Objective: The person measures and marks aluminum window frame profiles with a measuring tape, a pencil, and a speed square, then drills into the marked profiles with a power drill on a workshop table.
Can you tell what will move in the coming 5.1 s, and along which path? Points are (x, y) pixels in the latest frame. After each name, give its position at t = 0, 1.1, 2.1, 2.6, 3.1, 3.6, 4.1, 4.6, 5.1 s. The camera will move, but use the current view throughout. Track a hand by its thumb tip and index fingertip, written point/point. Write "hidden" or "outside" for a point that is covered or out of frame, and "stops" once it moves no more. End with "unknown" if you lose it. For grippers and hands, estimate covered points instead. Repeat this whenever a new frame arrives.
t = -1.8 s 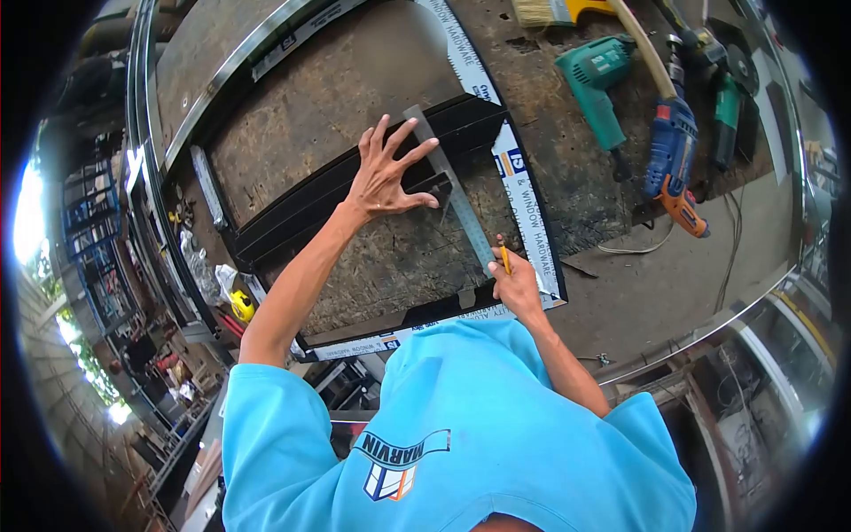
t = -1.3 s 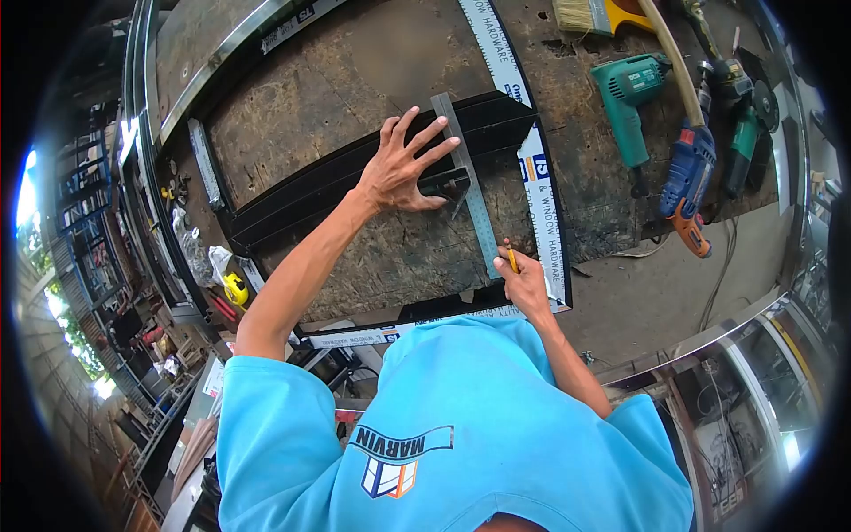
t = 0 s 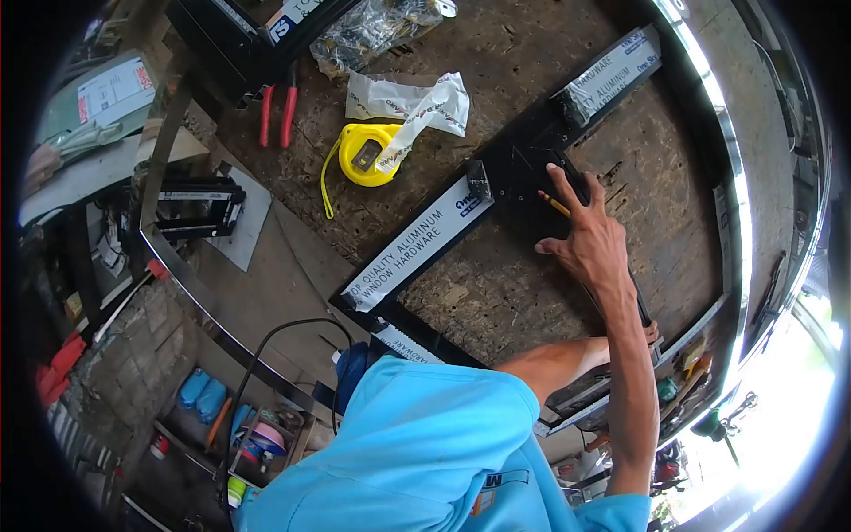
yellow pencil: (555, 203) (510, 124) (603, 397) (600, 387) (600, 387) (628, 424) (648, 377) (629, 396) (601, 396)
left hand: (634, 353)/(643, 344) (620, 282)/(630, 266) (607, 365)/(643, 365) stops
right hand: (546, 245)/(554, 167) (512, 145)/(504, 124) (606, 393)/(604, 387) (602, 387)/(597, 379) (602, 387)/(597, 378) (636, 414)/(630, 406) (655, 368)/(656, 363) (632, 388)/(637, 383) (590, 390)/(595, 384)

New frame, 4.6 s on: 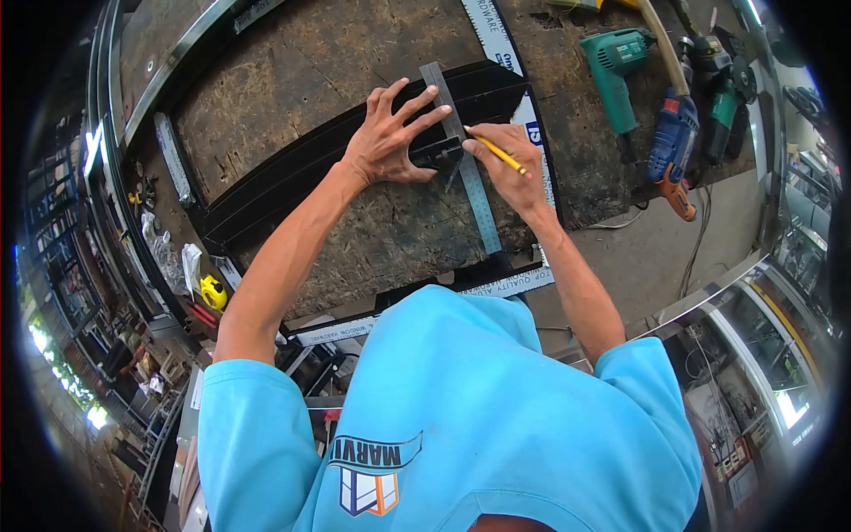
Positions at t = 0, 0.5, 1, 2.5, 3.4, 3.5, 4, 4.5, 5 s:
yellow pencil: (496, 150) (495, 188) (268, 279) (267, 269) (270, 270) (270, 270) (271, 269) (221, 243) (222, 243)
metal combination square: (460, 156) (521, 123) (313, 214) (296, 222) (336, 227) (334, 228) (311, 234) (307, 232) (308, 226)
left hand: (428, 175)/(451, 112) (424, 180)/(438, 121) (241, 279)/(219, 237) (233, 274)/(219, 225) stops
right hand: (472, 144)/(476, 130) (468, 203)/(478, 186) (259, 295)/(265, 282) (253, 282)/(263, 273) (258, 277)/(264, 272) (258, 277)/(264, 272) (258, 275)/(264, 274) (216, 242)/(211, 231) (218, 243)/(212, 232)

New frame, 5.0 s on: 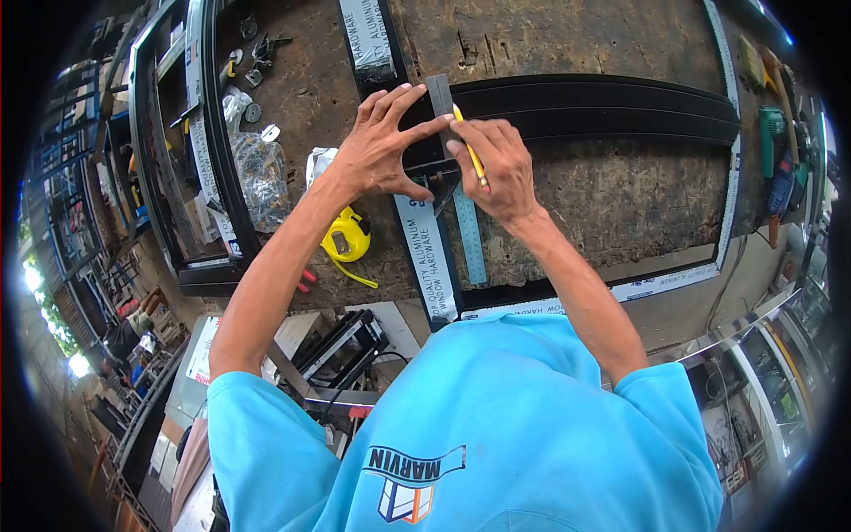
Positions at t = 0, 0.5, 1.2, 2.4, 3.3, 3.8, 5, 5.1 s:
yellow pencil: (471, 148) (507, 184) (491, 185) (789, 238) (630, 213) (420, 52) (413, 41) (412, 41)
metal combination square: (455, 181) (453, 170) (448, 165) (772, 214) hidden hidden hidden hidden
yellow tape measure: (344, 237) (344, 237) (344, 237) (349, 226) (594, 302) (492, 223) (489, 200) (489, 201)
left hand: (422, 199)/(448, 121) (423, 201)/(452, 122) (422, 198)/(453, 121) (382, 228)/(322, 211) (620, 267)/(601, 238) (456, 176)/(454, 185) (455, 159)/(456, 172) (456, 158)/(456, 171)
right hand: (457, 147)/(458, 125) (486, 183)/(488, 164) (483, 189)/(478, 168) (787, 235)/(785, 231) (631, 258)/(634, 234) (447, 55)/(417, 43) (426, 59)/(410, 53) (428, 59)/(410, 53)

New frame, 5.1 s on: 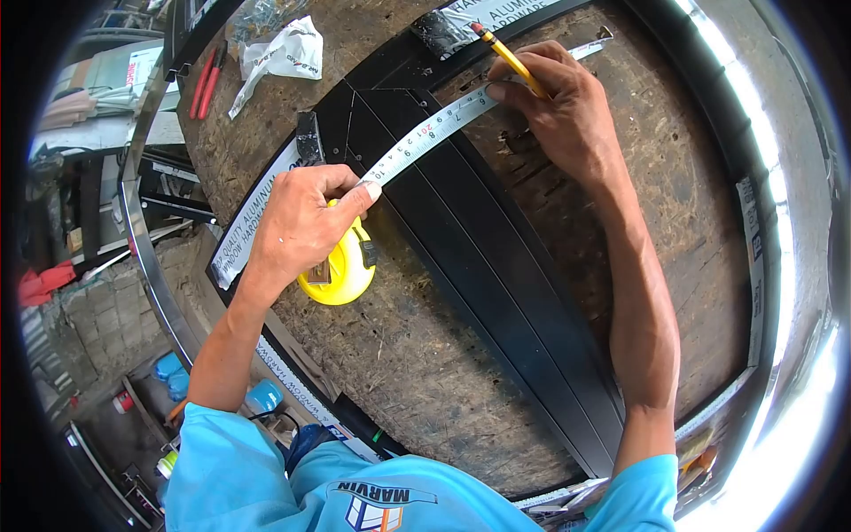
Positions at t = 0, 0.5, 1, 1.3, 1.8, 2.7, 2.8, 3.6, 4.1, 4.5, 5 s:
yellow pencil: (512, 60) (512, 61) (521, 50) (519, 49) (570, 36) (511, 74) (512, 73) (509, 82) (504, 89) stops
right hand: (494, 91)/(493, 66) (494, 93)/(491, 61) (498, 91)/(496, 53) (499, 93)/(494, 65) (531, 56)/(530, 44) (450, 100)/(447, 96) (456, 92)/(449, 92) (460, 108)/(450, 112) (450, 121)/(449, 112) stops

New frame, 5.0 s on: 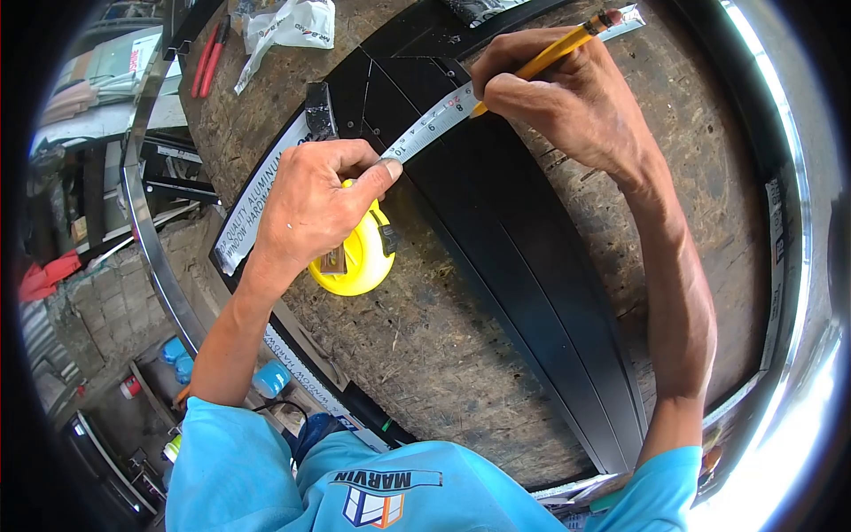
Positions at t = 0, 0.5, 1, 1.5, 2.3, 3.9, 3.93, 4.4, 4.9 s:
yellow pencil: (545, 60) (570, 35) (474, 98) (493, 97) (490, 101) (486, 106) stops
yellow tape measure: (352, 251) (352, 249) (340, 260) stops
left hand: (390, 169)/(376, 181) (394, 168)/(374, 180) (381, 184)/(374, 188) stops
right hand: (482, 91)/(477, 85) (523, 34)/(503, 60) (419, 132)/(414, 129) (435, 122)/(421, 119) (428, 131)/(422, 122) (430, 135)/(420, 136) (430, 135)/(421, 138) (429, 138)/(421, 141) (422, 141)/(418, 138)

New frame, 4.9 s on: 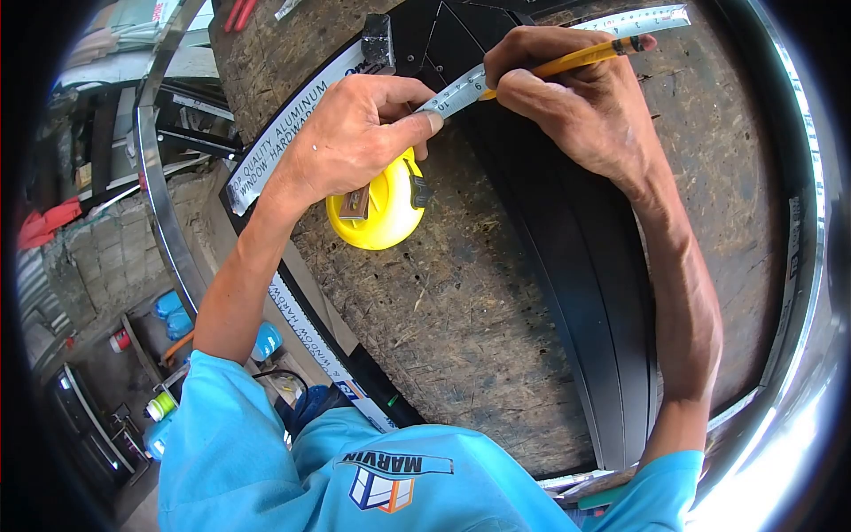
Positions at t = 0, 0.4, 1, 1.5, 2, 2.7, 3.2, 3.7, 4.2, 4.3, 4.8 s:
yellow pencil: (569, 64) (569, 64) (568, 63) (590, 39) (785, 336) outside outside outside (654, 486) (652, 478) (656, 465)
yellow tape measure: (376, 203) (376, 204) (376, 204) (376, 204) (383, 209) (468, 418) (536, 471) stops
left hand: (431, 123)/(432, 120) (430, 122)/(432, 121) (430, 124)/(432, 121) (434, 124)/(427, 126) (440, 127)/(435, 128) (525, 399)/(516, 384) (580, 465)/(575, 452) (583, 460)/(580, 445) (585, 453)/(582, 437) stops
right hand: (500, 79)/(491, 78) (496, 79)/(491, 77) (496, 80)/(491, 78) (549, 40)/(527, 52) (781, 319)/(771, 286) outside outside (620, 528)/(626, 518) (638, 489)/(640, 473) (635, 482)/(635, 466) (639, 470)/(634, 455)

